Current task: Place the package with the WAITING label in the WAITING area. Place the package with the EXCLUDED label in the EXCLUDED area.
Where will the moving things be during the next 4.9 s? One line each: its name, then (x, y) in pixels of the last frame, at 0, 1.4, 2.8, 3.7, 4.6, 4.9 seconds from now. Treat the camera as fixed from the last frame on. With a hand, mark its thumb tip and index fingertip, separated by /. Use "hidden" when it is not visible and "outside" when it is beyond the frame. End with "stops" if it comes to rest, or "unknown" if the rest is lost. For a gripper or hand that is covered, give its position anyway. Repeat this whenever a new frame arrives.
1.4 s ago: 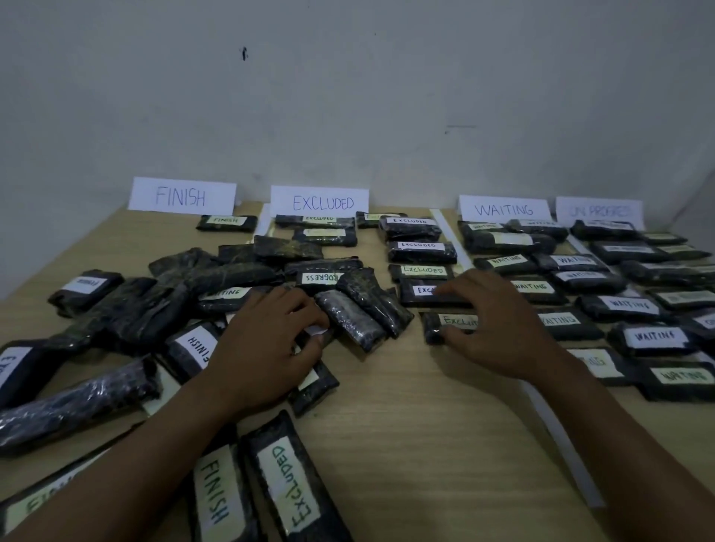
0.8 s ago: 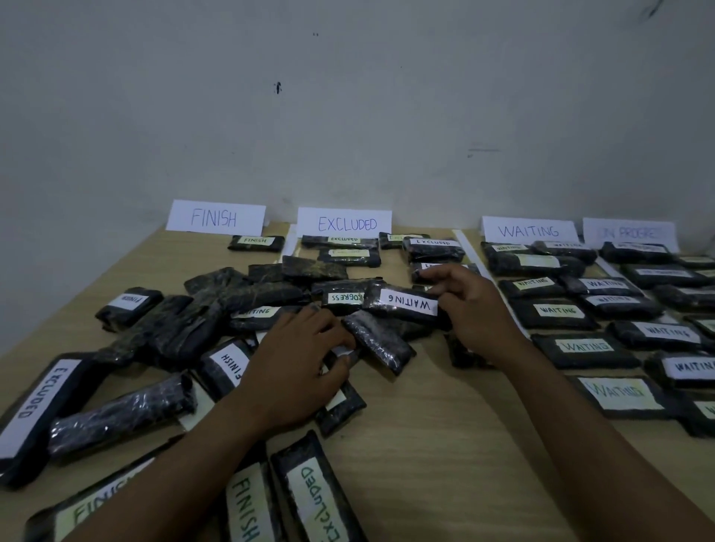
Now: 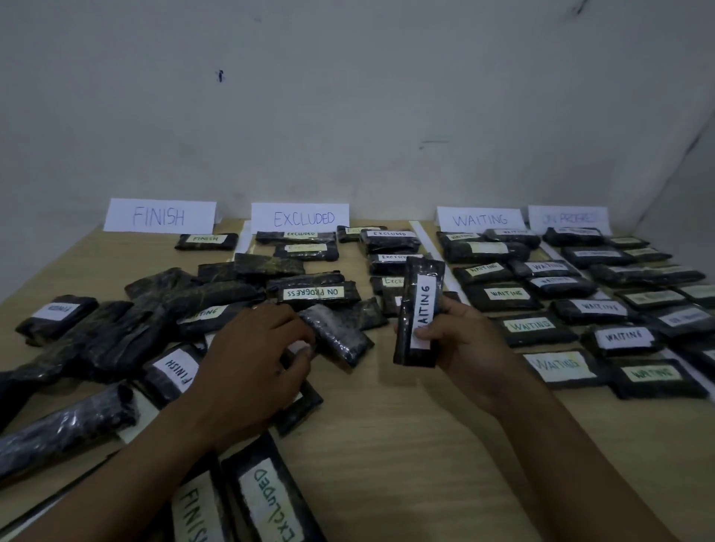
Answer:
black package with white WAITING label: (420, 313) (683, 418) hidden (623, 422) (623, 422) hidden
black package with green-lettered EXCLUDED label: (271, 495) hidden (325, 492) (448, 393) (431, 380) (458, 375)
left hand: (312, 344)/(312, 346) (549, 435)/(557, 438) (292, 351)/(294, 349) (297, 344)/(300, 345) (298, 342)/(299, 342) (253, 384)/(245, 385)
right hand: (411, 335)/(396, 306) (663, 408)/(692, 400) (300, 535)/(263, 430) (446, 369)/(468, 377) (403, 377)/(402, 350) (275, 358)/(270, 334)

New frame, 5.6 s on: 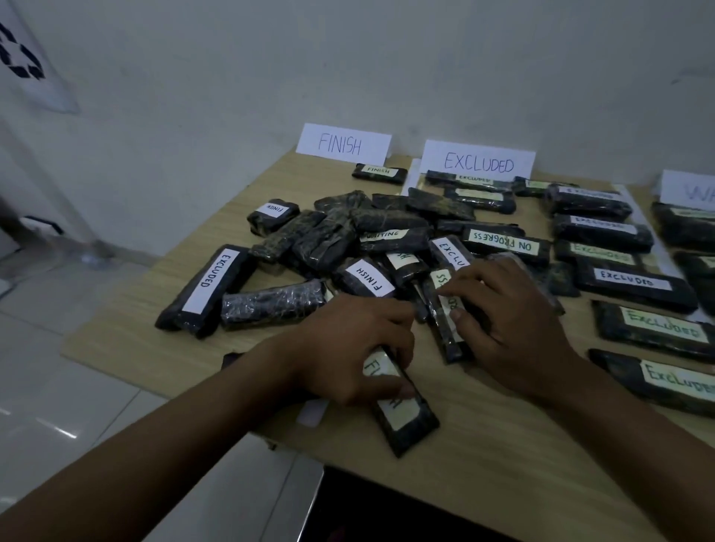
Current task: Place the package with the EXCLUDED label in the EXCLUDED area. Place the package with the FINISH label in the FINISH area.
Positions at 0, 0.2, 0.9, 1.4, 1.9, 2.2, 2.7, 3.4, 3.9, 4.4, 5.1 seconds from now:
black package with pale green FINISH label: (393, 400) (414, 359) (323, 163) (339, 171) (330, 161) stops
small thick package with white FINISH label: (273, 215) (273, 215) (273, 215) (273, 215) (273, 215) (273, 215) (278, 186) (290, 153) stops
large black package with white EXCLUDED label: (208, 288) (208, 288) (208, 288) (208, 288) (208, 288) (208, 288) (208, 288) (208, 288) (208, 288) (209, 296) (357, 153)
left hand: (419, 386)/(405, 364) (433, 334)/(410, 327) (324, 150)/(318, 143) (332, 172)/(333, 165) (318, 155)/(316, 146) (290, 176)/(274, 178) (272, 172)/(279, 172) (283, 158)/(286, 146) (274, 182)/(276, 178) (243, 253)/(227, 239) (331, 123)/(313, 123)
right hand: (453, 303)/(444, 287) (464, 290)/(450, 277) (409, 211)/(400, 201) (414, 210)/(399, 202) (410, 209)/(400, 206) (403, 208)/(397, 206) (403, 209)/(394, 209) (403, 206)/(390, 203) (398, 203)/(388, 203) (368, 240)/(361, 226) (406, 189)/(409, 153)

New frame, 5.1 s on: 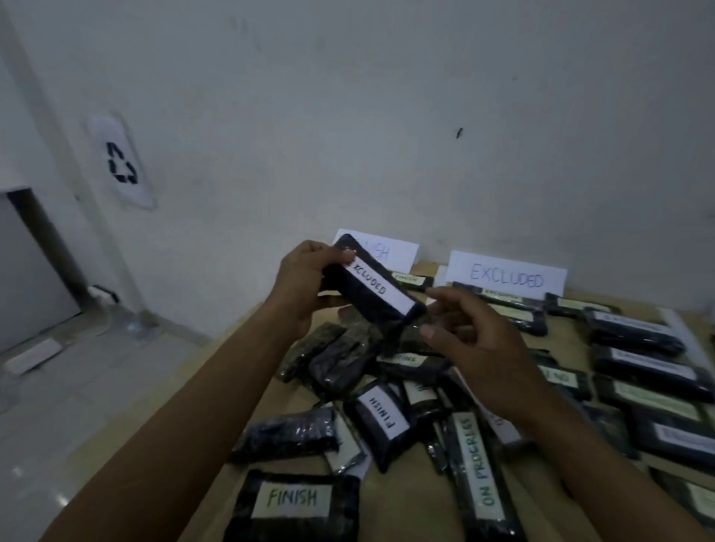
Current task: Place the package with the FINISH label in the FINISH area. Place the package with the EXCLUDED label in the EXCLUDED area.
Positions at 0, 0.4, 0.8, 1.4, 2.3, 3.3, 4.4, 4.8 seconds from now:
large black package with white EXCLUDED label: (374, 285) (533, 293) (591, 310) (527, 340) (499, 340) stops
slim package with pale green ON PROGRESS label: (562, 380) (562, 380) (562, 380) (562, 380) (562, 380) outside hidden hidden
left hand: (352, 256)/(335, 256) (508, 268)/(493, 277) (521, 392)/(521, 350) (476, 398)/(493, 368) (475, 366)/(480, 361) outside outside outside
right hand: (420, 327)/(424, 290) (541, 327)/(558, 271) (601, 340)/(609, 305) (542, 358)/(543, 311) (531, 378)/(533, 368) outside unknown

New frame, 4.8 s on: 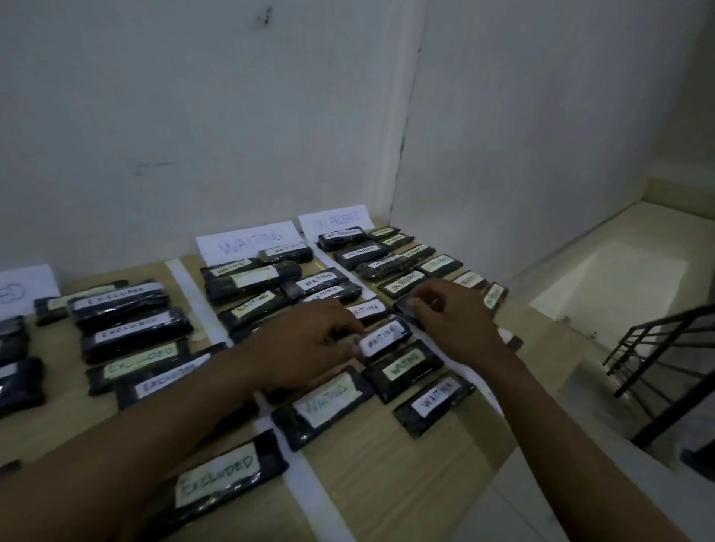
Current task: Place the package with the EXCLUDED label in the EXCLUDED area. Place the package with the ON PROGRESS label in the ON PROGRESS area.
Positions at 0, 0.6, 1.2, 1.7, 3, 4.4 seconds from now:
shiny package with white ON PROGRESS label: hidden outside outside outside (559, 328) (528, 323)
left hand: (362, 341)/(367, 328) outside outside outside (491, 456)/(489, 454) (374, 486)/(384, 475)
right hand: (410, 296)/(409, 300) outside outside outside (563, 322)/(576, 305) (368, 356)/(366, 345)

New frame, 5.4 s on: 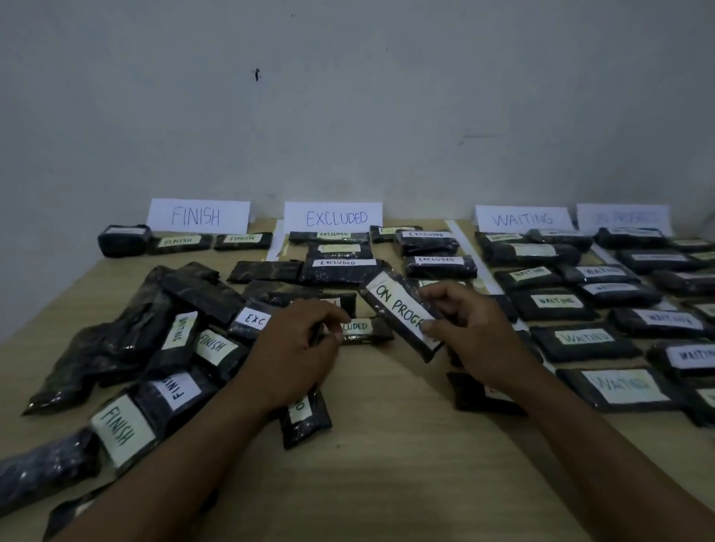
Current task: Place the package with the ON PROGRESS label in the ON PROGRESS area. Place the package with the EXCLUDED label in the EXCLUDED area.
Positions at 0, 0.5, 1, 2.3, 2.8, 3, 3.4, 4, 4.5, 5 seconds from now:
flat package with black-lettered ON PROGRESS label: (402, 313) (397, 316) (580, 316) outside outside stops
small package with pale green EXCLUDED label: (360, 330) (360, 330) (360, 330) (360, 330) (360, 330) (360, 330) (360, 330) (364, 337) (421, 316) (503, 449)
left hand: (339, 330)/(351, 319) (349, 342)/(355, 342) (501, 392)/(501, 391) outside (712, 435)/outside (549, 375)/(558, 378) (323, 329)/(330, 332) (315, 324)/(319, 322) (373, 352)/(376, 354) (437, 407)/(437, 399)
right hand: (418, 320)/(412, 300) (409, 334)/(408, 315) (600, 311)/(620, 286) outside outside (556, 339)/(554, 335) (346, 341)/(336, 289) (376, 357)/(362, 320) (448, 300)/(450, 285) (551, 445)/(544, 442)

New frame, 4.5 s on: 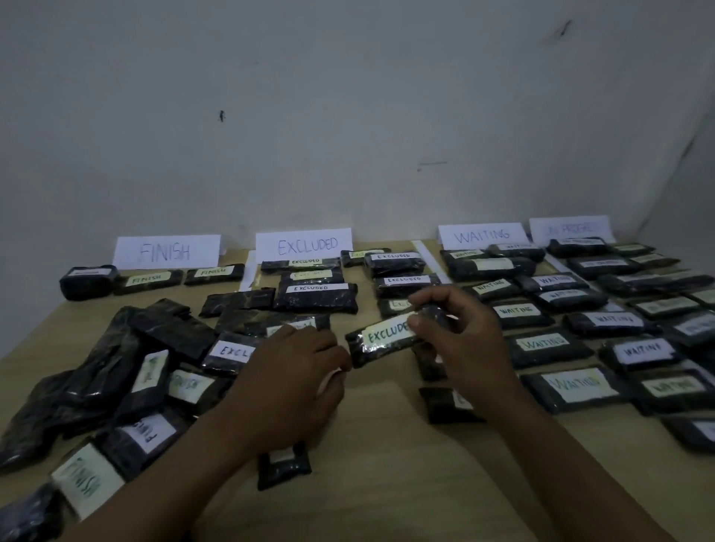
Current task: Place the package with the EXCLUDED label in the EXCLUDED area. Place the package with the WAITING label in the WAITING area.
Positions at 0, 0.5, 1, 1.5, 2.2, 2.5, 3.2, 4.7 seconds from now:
small package with pale green EXCLUDED label: (391, 333) (480, 456) (493, 472) stops
black package with pale green WAITING label: (293, 326) (293, 326) (293, 326) (286, 330) (480, 287) (638, 392) (627, 446) hidden
long package with green-lettered ON PROGRESS label: (283, 460) (283, 460) (283, 460) (283, 460) (283, 460) (283, 460) (283, 460) (262, 411)
left hand: (343, 374)/(348, 375) (410, 421)/(410, 413) (356, 361)/(355, 353) (272, 338)/(264, 306) (451, 387)/(454, 375) (549, 462)/(564, 462) (529, 457)/(554, 459) (283, 415)/(272, 347)
right hand: (410, 317)/(411, 303) (515, 446)/(508, 444) (388, 363)/(377, 357) (302, 336)/(296, 310) (459, 314)/(469, 257) (602, 403)/(692, 326) (602, 430)/(652, 392) (326, 383)/(325, 357)

